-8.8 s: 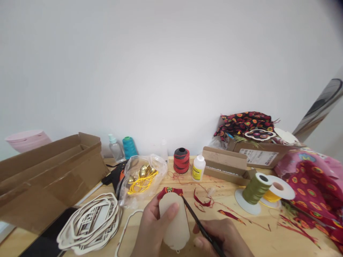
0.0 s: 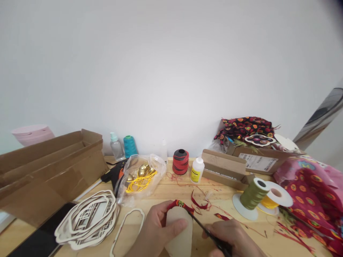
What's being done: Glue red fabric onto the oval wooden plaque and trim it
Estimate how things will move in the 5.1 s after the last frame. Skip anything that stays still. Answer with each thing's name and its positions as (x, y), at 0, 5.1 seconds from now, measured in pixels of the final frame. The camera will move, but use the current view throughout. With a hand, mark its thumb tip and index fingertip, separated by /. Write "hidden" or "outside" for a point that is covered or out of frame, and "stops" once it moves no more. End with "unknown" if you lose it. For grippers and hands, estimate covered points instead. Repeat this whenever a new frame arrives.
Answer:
left hand: (189, 220)/(188, 210) (71, 251)/(63, 229)

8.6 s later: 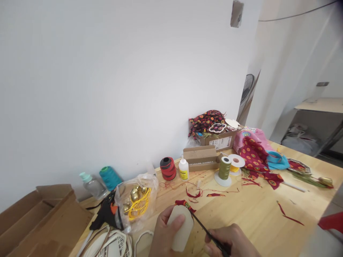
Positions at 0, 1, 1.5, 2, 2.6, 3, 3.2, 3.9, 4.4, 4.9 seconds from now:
oval wooden plaque with red fabric: (180, 227) (180, 229) (180, 231) (180, 223) (189, 224) (196, 230) (195, 227) (184, 218) (186, 221) (186, 221)
black scissors: (212, 238) (215, 238) (216, 238) (230, 228) (209, 216) (212, 215) (216, 213) (217, 222) (212, 228) (211, 227)
left hand: (184, 214)/(183, 212) (185, 216)/(184, 214) (186, 218)/(185, 213) (184, 211)/(184, 208) (182, 206)/(190, 204) unknown

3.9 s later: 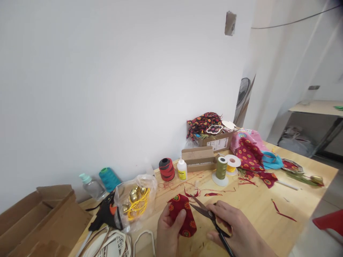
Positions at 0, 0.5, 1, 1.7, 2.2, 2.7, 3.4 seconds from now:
oval wooden plaque with red fabric: (182, 216) (184, 219) (184, 219) (187, 222) (187, 224) (186, 224) (179, 218)
black scissors: (213, 219) (209, 225) (209, 224) (215, 223) (221, 222) (220, 224) (209, 211)
left hand: (186, 208)/(181, 200) (187, 207)/(181, 199) (186, 207)/(179, 199) (190, 209)/(185, 202) (191, 212)/(187, 203) (190, 211)/(185, 202) (190, 224)/(194, 219)
right hand: (208, 233)/(203, 214) (203, 230)/(200, 214) (203, 228)/(200, 216) (209, 223)/(210, 219) (214, 228)/(217, 221) (215, 249)/(223, 232) (199, 219)/(195, 208)

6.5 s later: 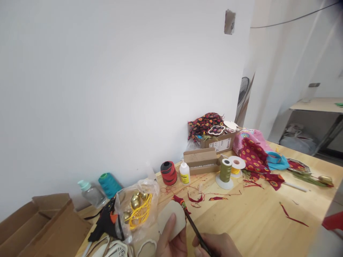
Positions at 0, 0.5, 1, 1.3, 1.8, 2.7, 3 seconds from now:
oval wooden plaque with red fabric: (171, 221) (172, 220) (175, 221) (177, 222) (179, 219) (175, 214) (166, 218)
black scissors: hidden hidden (221, 220) (217, 218) (216, 215) (200, 200) (192, 208)
left hand: (173, 217)/(167, 206) (175, 216)/(167, 206) (180, 217)/(170, 205) (186, 217)/(176, 208) (186, 214)/(177, 210) (186, 207)/(171, 196) (176, 210)/(164, 201)

